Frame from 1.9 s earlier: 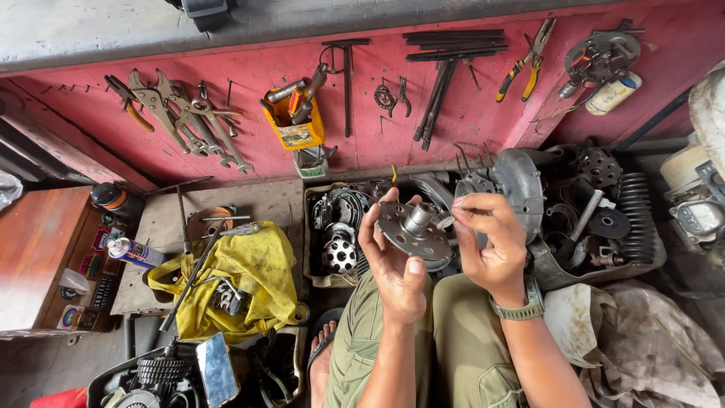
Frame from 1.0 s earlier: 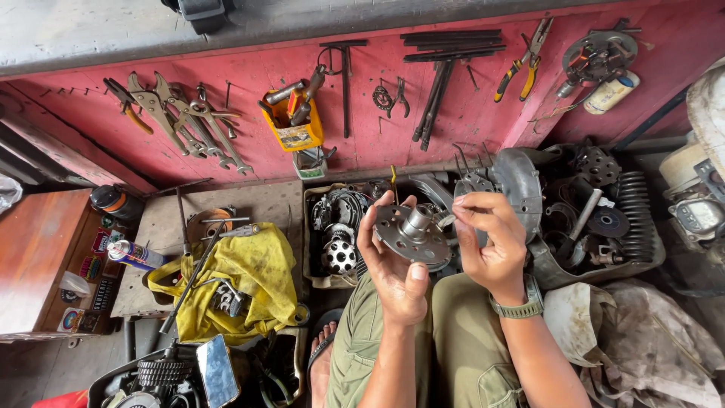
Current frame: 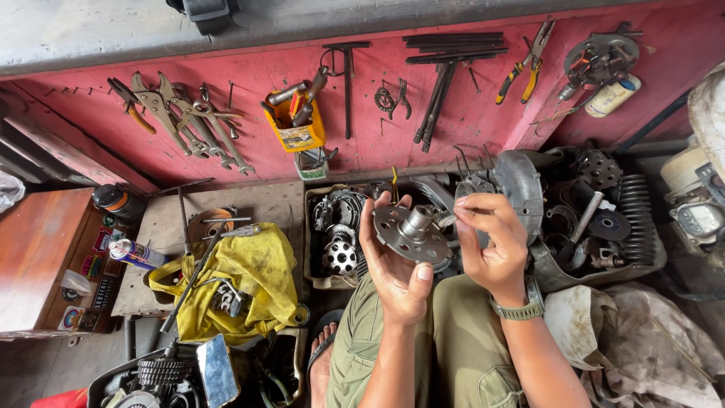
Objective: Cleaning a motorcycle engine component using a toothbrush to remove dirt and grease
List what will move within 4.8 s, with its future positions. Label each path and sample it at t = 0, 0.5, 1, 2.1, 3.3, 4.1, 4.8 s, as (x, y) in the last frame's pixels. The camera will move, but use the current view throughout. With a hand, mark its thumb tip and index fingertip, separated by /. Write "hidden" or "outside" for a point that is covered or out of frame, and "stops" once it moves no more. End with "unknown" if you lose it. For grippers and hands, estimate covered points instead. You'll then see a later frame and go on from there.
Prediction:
left hand: (435, 271)/(370, 202) (444, 273)/(375, 207) (448, 275)/(370, 209) (456, 266)/(375, 210) (455, 272)/(372, 211) (456, 276)/(377, 213) (456, 270)/(375, 212)

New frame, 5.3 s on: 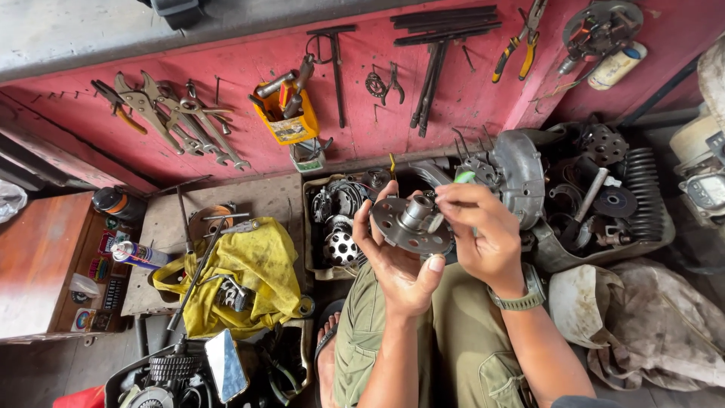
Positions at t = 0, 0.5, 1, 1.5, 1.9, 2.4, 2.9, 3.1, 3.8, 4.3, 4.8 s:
left hand: (446, 259)/(369, 203) (425, 266)/(358, 198) (412, 269)/(357, 192) (416, 261)/(360, 192) (428, 259)/(366, 192) (434, 255)/(359, 200) (444, 258)/(362, 202) (449, 256)/(369, 202) (455, 250)/(369, 215) (456, 256)/(369, 216) (451, 259)/(362, 213)

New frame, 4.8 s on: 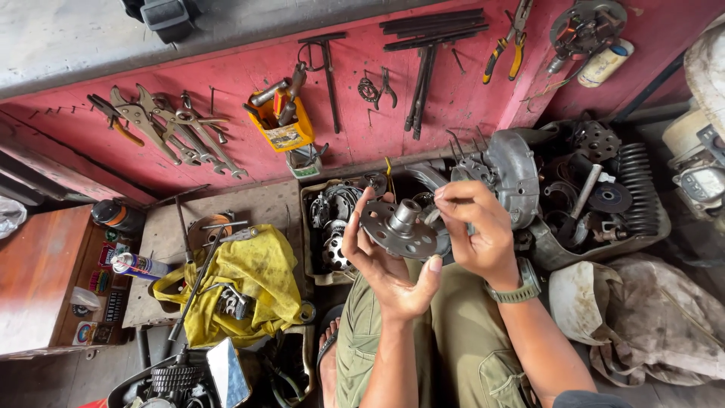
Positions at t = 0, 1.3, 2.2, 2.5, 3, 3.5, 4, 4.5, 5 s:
left hand: (445, 259)/(356, 216) (445, 268)/(361, 208) (437, 277)/(359, 206) (435, 280)/(358, 206) (442, 278)/(365, 205) (435, 282)/(361, 204) (434, 284)/(366, 203) (433, 282)/(364, 201) (421, 277)/(370, 201)
right hand: (440, 206)/(434, 203) (441, 212)/(436, 209) (447, 206)/(440, 203) (448, 205)/(441, 202) (440, 219)/(436, 216) (450, 206)/(441, 207) (443, 214)/(437, 215) (446, 212)/(438, 213) (453, 220)/(442, 214)

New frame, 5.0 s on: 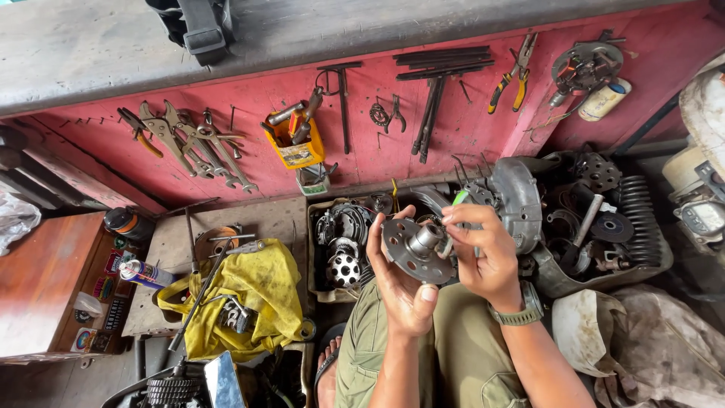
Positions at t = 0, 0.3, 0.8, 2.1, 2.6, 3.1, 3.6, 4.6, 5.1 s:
left hand: (430, 289)/(382, 216) (431, 289)/(380, 216) (433, 291)/(382, 215) (440, 287)/(380, 212) (438, 289)/(380, 214) (434, 289)/(384, 212) (435, 280)/(383, 211) (430, 277)/(377, 211) (415, 280)/(382, 210)
right hand: (461, 238)/(450, 232) (462, 234)/(453, 229) (459, 240)/(451, 234) (465, 234)/(456, 227) (463, 236)/(454, 229) (463, 239)/(453, 235) (461, 223)/(451, 224) (459, 221)/(450, 218) (452, 230)/(444, 229)

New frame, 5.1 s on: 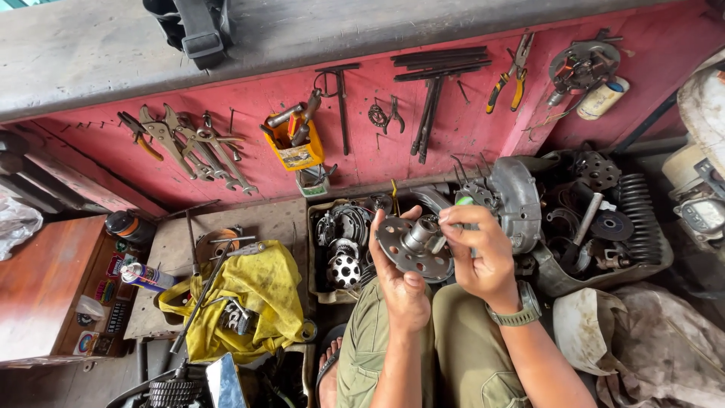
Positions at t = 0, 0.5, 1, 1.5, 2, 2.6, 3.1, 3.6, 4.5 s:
green-handled toothbrush: (451, 223) (460, 221) (459, 216) (455, 220) (454, 224) (454, 224) (458, 222) (462, 216) (467, 218)
left hand: (412, 279)/(379, 211) (388, 281)/(379, 210) (386, 272)/(387, 211) (385, 274)/(379, 210) (383, 264)/(379, 212) (379, 259)/(385, 210) (380, 262)/(384, 212) (434, 276)/(379, 209) (436, 287)/(384, 208)
right hand: (448, 230)/(440, 229) (459, 227)/(446, 228) (459, 223)/(447, 220) (454, 229)/(443, 228) (448, 230)/(441, 228) (451, 228)/(442, 226) (454, 223)/(447, 222) (462, 220)/(455, 216) (471, 225)/(464, 218)

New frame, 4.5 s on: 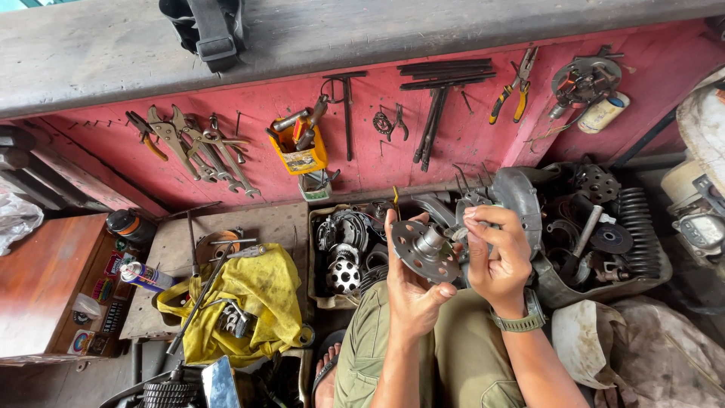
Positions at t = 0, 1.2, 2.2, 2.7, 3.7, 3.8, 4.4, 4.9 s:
left hand: (443, 292)/(391, 213) (420, 290)/(388, 214) (417, 284)/(385, 213) (421, 285)/(388, 214) (412, 285)/(385, 214) (416, 285)/(388, 213) stops
right hand: (477, 232)/(470, 225) (463, 240)/(454, 237) (467, 232)/(459, 229) (460, 241)/(453, 238) (465, 234)/(458, 230) (461, 241)/(454, 236) (459, 242)/(453, 237) (466, 237)/(459, 230)

